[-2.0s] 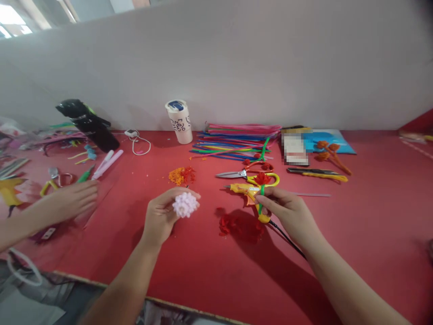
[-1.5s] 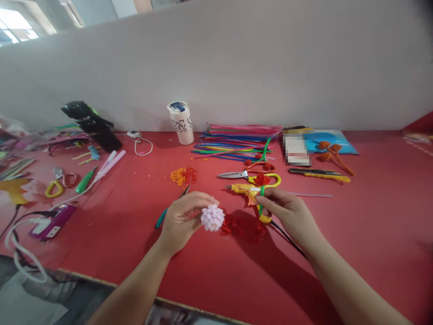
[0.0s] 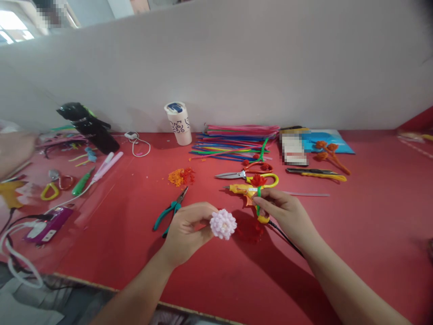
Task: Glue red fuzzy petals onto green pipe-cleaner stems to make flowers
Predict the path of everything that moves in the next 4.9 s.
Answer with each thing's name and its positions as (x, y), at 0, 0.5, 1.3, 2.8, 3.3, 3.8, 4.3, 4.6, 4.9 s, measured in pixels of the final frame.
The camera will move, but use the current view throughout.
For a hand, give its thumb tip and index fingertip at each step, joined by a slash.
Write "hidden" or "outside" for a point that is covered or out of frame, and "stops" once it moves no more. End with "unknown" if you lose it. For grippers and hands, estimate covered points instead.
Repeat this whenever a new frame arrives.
pale pink fuzzy flower: (223, 224) (219, 205) (223, 213) (244, 199) (244, 197) (246, 197) (249, 196) stops
red fuzzy flower with green stem: (259, 184) (258, 184) (259, 185) (285, 203) (295, 204) (301, 231) (300, 239) stops
left hand: (224, 228)/(223, 228) (222, 218)/(220, 223) (226, 222)/(221, 222) (245, 211)/(241, 220) (246, 207)/(243, 219) (250, 209)/(244, 218) stops
right hand: (252, 197)/(258, 206) (252, 198)/(259, 206) (252, 197)/(257, 205) (248, 204)/(244, 201) (254, 199)/(256, 200) (259, 203)/(261, 207) (261, 204)/(260, 203) stops

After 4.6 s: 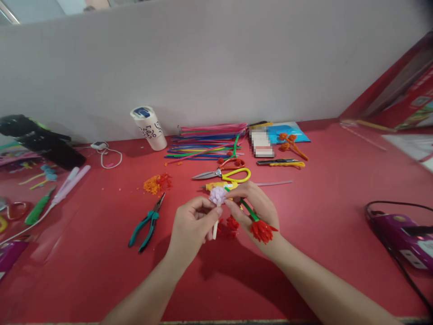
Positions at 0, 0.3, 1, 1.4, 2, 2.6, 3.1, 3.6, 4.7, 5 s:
pale pink fuzzy flower: (218, 196) (218, 196) (218, 197) (214, 200) (199, 200) (168, 162) (126, 164) (90, 182) hidden hidden
red fuzzy flower with green stem: (260, 228) (261, 230) (254, 237) (260, 243) (263, 250) (259, 229) (259, 226) (257, 224) (214, 199) (214, 194)
left hand: (221, 208)/(215, 217) (221, 207)/(216, 217) (215, 210)/(215, 220) (206, 207)/(211, 214) (200, 197)/(201, 194) (169, 172)/(169, 172) (131, 163)/(130, 161) (94, 171)/(88, 167) (212, 203)/(216, 211) (216, 199)/(222, 205)
right hand: (229, 200)/(225, 203) (228, 201)/(228, 201) (226, 207)/(225, 205) (228, 209)/(224, 198) (232, 213)/(225, 203) (233, 198)/(227, 194) (233, 200)/(228, 194) (231, 200)/(227, 192) (239, 184)/(236, 196) (236, 188)/(243, 203)

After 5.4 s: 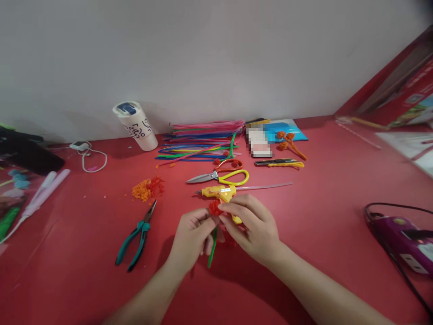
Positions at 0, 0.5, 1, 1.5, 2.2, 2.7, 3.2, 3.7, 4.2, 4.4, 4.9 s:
red fuzzy flower with green stem: (215, 210) (216, 212) (200, 195) (196, 191) (192, 189) (190, 188) (191, 189) (190, 188) (189, 189) (184, 187) (183, 184)
yellow hot glue gun: (224, 192) (224, 192) (224, 193) (236, 174) (245, 201) (241, 210) (240, 209) (239, 208) (236, 210) (237, 201) (223, 192)
left hand: (219, 215)/(220, 227) (218, 215)/(222, 227) (204, 202)/(207, 208) (198, 200)/(202, 204) (198, 199)/(196, 203) (196, 198)/(194, 203) (195, 198)/(193, 203) (194, 199)/(193, 204) (194, 197)/(192, 202) (190, 194)/(190, 197) (187, 193)/(187, 195)
right hand: (226, 215)/(219, 210) (229, 211)/(222, 209) (231, 194)/(238, 201) (240, 184)/(241, 187) (232, 210)/(233, 212) (225, 217)/(237, 226) (225, 216)/(240, 225) (225, 216)/(242, 225) (224, 216)/(243, 226) (227, 209)/(234, 215) (229, 200)/(238, 212)

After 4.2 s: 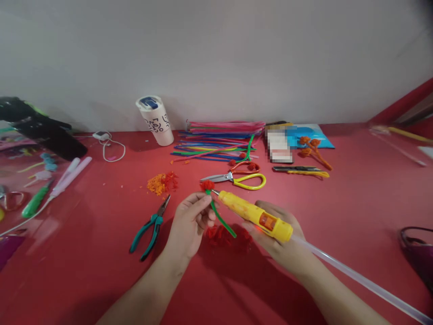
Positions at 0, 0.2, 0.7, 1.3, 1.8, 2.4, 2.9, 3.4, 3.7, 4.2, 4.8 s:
red fuzzy flower with green stem: (207, 188) (202, 185) (200, 183) (207, 187) (226, 200) (232, 205) (233, 205) (228, 219) (229, 221) stops
yellow hot glue gun: (255, 215) (256, 206) (239, 195) stops
small red fuzzy petal: hidden hidden hidden hidden (236, 204) (238, 207) (239, 209) (239, 225) stops
left hand: (212, 197)/(208, 201) (209, 194)/(207, 197) (204, 192)/(204, 193) (210, 196)/(211, 199) (228, 209)/(227, 213) (235, 214)/(231, 218) (235, 216)/(230, 219) (228, 222)/(229, 223) (230, 225)/(232, 222) stops
right hand: (242, 220)/(262, 233) (246, 213)/(252, 220) (243, 203)/(253, 216) (222, 224)/(223, 229) (243, 207)/(238, 209) (243, 208)/(242, 213) (245, 210)/(244, 212) (245, 227)/(244, 236) (245, 232)/(243, 237) (247, 231)/(247, 239) (247, 230)/(246, 236)

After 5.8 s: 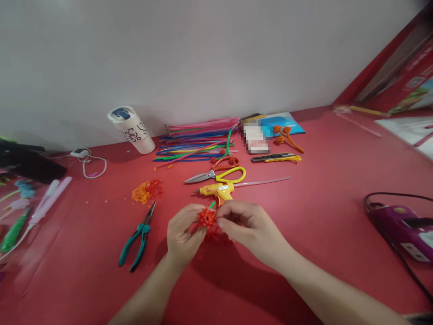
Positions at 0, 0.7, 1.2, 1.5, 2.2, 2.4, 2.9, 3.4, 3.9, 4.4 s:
red fuzzy flower with green stem: (208, 218) (208, 217) (208, 217) (208, 217) (208, 217) (207, 217) (202, 209) (202, 200) (189, 192) (186, 191)
yellow hot glue gun: (221, 190) (221, 190) (221, 190) (221, 190) (221, 190) (221, 190) (221, 190) (220, 193) (240, 179) (227, 202)
left hand: (206, 222)/(212, 219) (206, 222)/(212, 221) (207, 221)/(212, 222) (206, 221)/(212, 222) (206, 221)/(212, 220) (206, 221)/(212, 221) (208, 214)/(210, 215) (203, 208)/(203, 213) (194, 199)/(197, 200) (191, 198)/(187, 201)
right hand: (219, 223)/(220, 227) (219, 223)/(220, 226) (218, 223)/(220, 226) (219, 220)/(220, 225) (218, 220)/(220, 225) (218, 221)/(220, 226) (231, 191)/(238, 192) (226, 199)/(234, 201) (233, 194)/(233, 190) (218, 213)/(219, 212)

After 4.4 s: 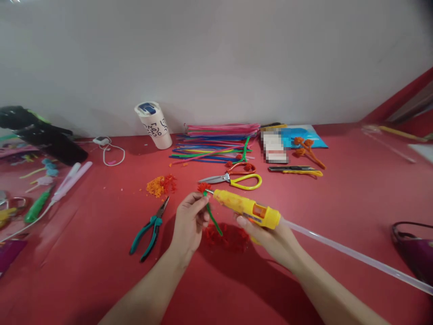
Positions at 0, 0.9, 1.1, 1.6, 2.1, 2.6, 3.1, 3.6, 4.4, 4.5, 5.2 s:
red fuzzy flower with green stem: (204, 190) (204, 190) (205, 190) (204, 190) (205, 189) (204, 189) (194, 184) (199, 186) (214, 195) (217, 196) (222, 202)
yellow hot glue gun: (247, 207) (242, 208) (243, 208) (242, 208) (241, 208) (240, 208) (246, 191) (241, 194) stops
left hand: (209, 198)/(203, 200) (211, 198)/(204, 203) (210, 199)/(205, 203) (210, 198)/(204, 203) (210, 199)/(204, 203) (209, 198)/(204, 202) (199, 192)/(194, 194) (205, 195)/(200, 198) (218, 204)/(217, 206) (221, 206)/(219, 208) (224, 212)/(220, 217)
right hand: (236, 217)/(235, 216) (235, 216)/(238, 222) (234, 216)/(238, 222) (234, 216)/(238, 221) (232, 216)/(239, 224) (231, 216)/(243, 226) (244, 202)/(247, 206) (232, 200)/(228, 199) (230, 206)/(229, 205) (227, 208)/(231, 207) (239, 207)/(239, 210)

